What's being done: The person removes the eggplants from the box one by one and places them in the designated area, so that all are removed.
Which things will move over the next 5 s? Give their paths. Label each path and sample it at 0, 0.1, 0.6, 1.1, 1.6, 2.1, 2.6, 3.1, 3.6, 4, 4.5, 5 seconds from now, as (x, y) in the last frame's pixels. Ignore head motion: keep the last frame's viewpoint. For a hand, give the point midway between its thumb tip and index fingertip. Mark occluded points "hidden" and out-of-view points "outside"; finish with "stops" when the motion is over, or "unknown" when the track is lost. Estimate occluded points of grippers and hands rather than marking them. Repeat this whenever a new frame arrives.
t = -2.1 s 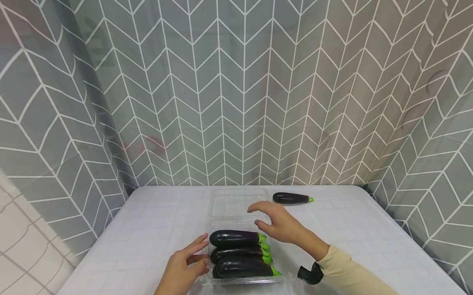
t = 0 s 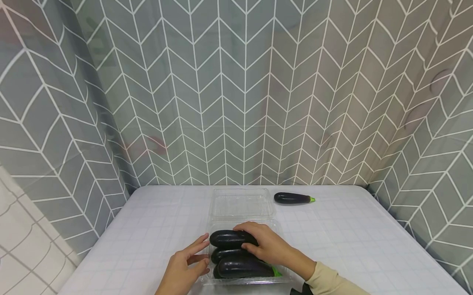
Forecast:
dark purple eggplant: (236, 239) (236, 239) (236, 239) (237, 237) (242, 231) (246, 227) (251, 222) (256, 218) (263, 213) (268, 210) (274, 207) (281, 205)
right hand: (236, 241) (236, 240) (235, 240) (238, 237) (243, 233) (248, 229) (253, 225) (259, 220) (266, 215) (271, 213) (277, 209) (283, 207)

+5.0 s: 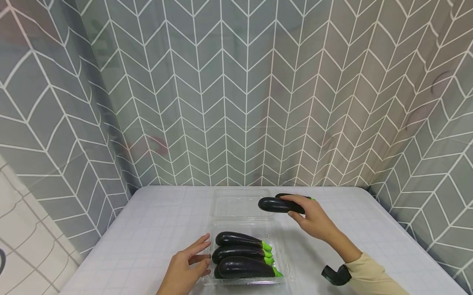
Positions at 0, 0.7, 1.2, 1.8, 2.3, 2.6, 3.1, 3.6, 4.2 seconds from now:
dark purple eggplant: (282, 206) (289, 204) (292, 204) (296, 207) stops
right hand: (285, 207) (292, 205) (296, 205) (301, 207) (303, 209) stops

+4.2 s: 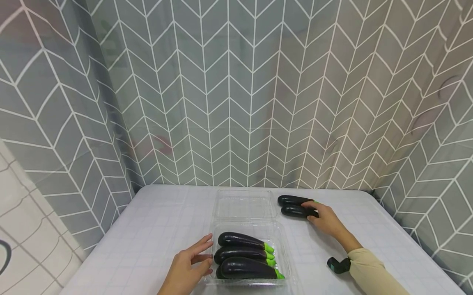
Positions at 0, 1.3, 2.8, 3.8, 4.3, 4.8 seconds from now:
right hand: (306, 214) (303, 208) (270, 225) (258, 248) (254, 255) (252, 266)

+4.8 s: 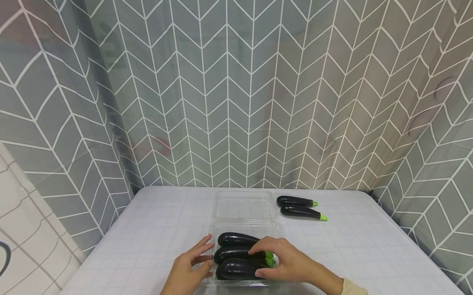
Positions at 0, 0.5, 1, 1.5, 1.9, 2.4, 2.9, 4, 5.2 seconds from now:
dark purple eggplant: (248, 269) (249, 269) (249, 265) (250, 259) (253, 252) (256, 246) (266, 236) (285, 218) (300, 209)
right hand: (251, 266) (251, 270) (251, 265) (253, 259) (257, 249) (260, 244) (268, 234) (288, 217) (303, 207)

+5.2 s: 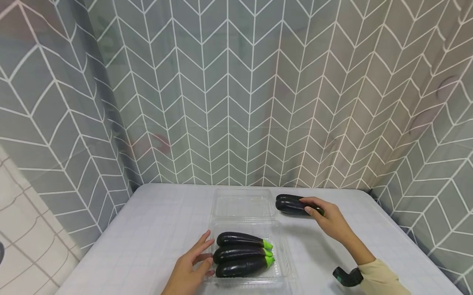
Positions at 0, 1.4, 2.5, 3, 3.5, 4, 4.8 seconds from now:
dark purple eggplant: (299, 208) (303, 214) (304, 218) stops
right hand: (302, 206) (308, 213) (309, 220) (309, 220) (300, 212) (285, 215) (263, 229)

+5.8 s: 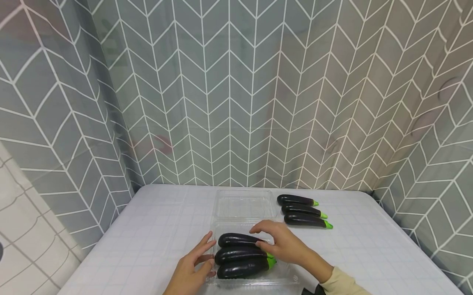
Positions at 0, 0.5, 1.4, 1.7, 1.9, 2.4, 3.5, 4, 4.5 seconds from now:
dark purple eggplant: (242, 254) (242, 254) (242, 254) (242, 255) (242, 252) (244, 244) (255, 230) (263, 227) (275, 224)
right hand: (252, 241) (248, 248) (246, 256) (245, 259) (244, 256) (245, 248) (258, 233) (266, 231) (279, 227)

